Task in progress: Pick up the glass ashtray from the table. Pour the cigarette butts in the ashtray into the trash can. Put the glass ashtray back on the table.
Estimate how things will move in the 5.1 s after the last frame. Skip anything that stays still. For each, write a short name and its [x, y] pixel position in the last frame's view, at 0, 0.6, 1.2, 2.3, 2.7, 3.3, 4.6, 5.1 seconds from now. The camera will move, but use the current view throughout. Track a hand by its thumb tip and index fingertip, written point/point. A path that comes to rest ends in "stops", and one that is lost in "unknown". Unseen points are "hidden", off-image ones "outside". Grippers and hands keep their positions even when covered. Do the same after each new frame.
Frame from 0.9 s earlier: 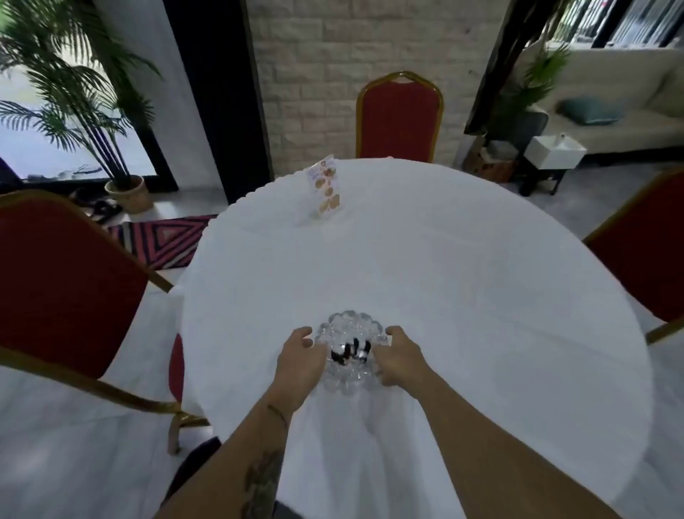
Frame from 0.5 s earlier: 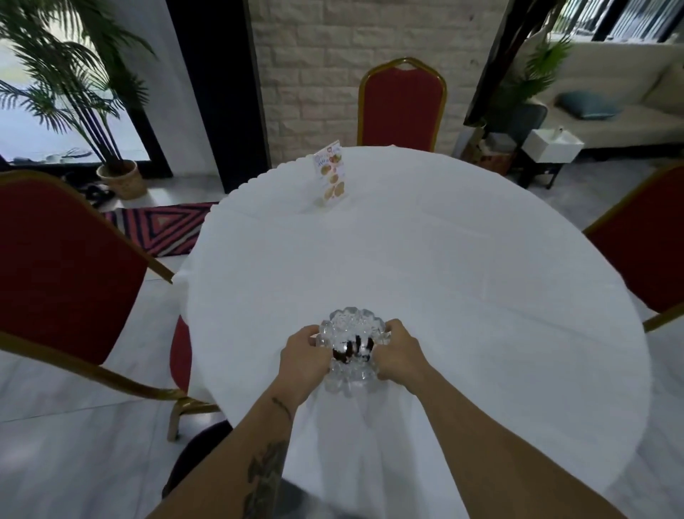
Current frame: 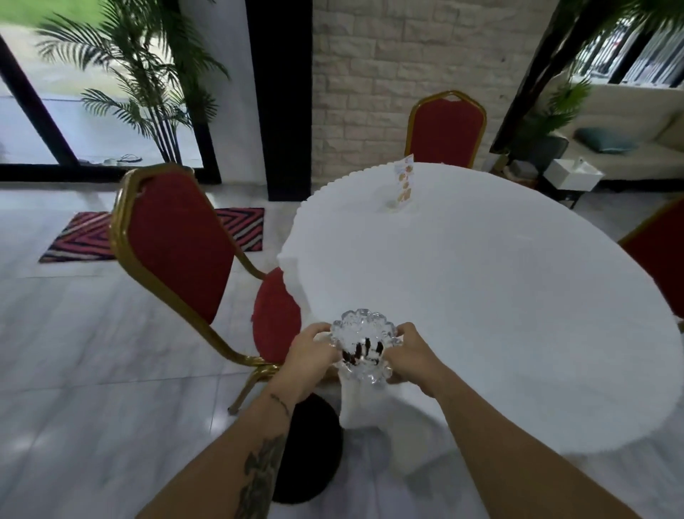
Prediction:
clear glass ashtray: [363, 344] [323, 369] [324, 388] [328, 401] [329, 403] [328, 398] [312, 385] [407, 304]
dark cigarette butts: [363, 349] [323, 370] [323, 387] hidden hidden hidden hidden hidden
left hand: [336, 360]/[341, 332] [300, 382]/[298, 358] [309, 396]/[308, 384] [316, 412]/[325, 390] [309, 410]/[325, 387] [311, 400]/[324, 382] [298, 380]/[299, 367] [382, 306]/[395, 302]
right hand: [390, 358]/[389, 337] [344, 374]/[338, 354] [339, 391]/[338, 374] [340, 406]/[335, 392] [345, 407]/[336, 396] [344, 399]/[333, 377] [333, 376]/[327, 367] [438, 295]/[438, 298]

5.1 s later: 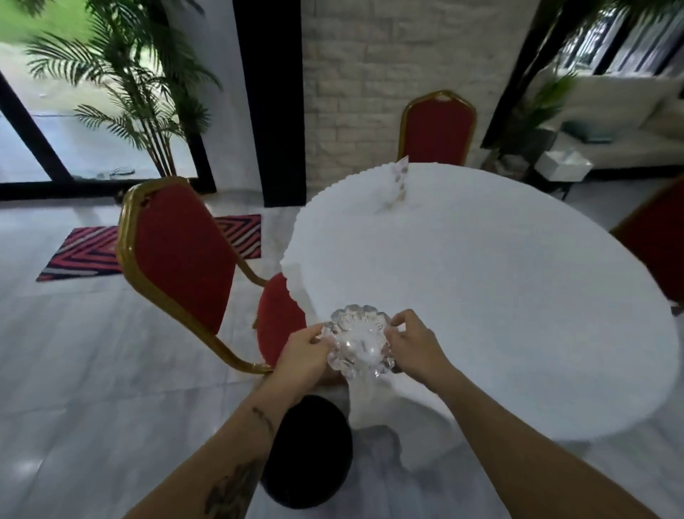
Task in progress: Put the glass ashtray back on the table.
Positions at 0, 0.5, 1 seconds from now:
clear glass ashtray: [359, 340] [430, 307] [433, 309]
left hand: [334, 346]/[346, 340] [408, 310]/[414, 300] [421, 316]/[424, 304]
right hand: [389, 327]/[390, 329] [456, 300]/[452, 302] [457, 307]/[453, 307]

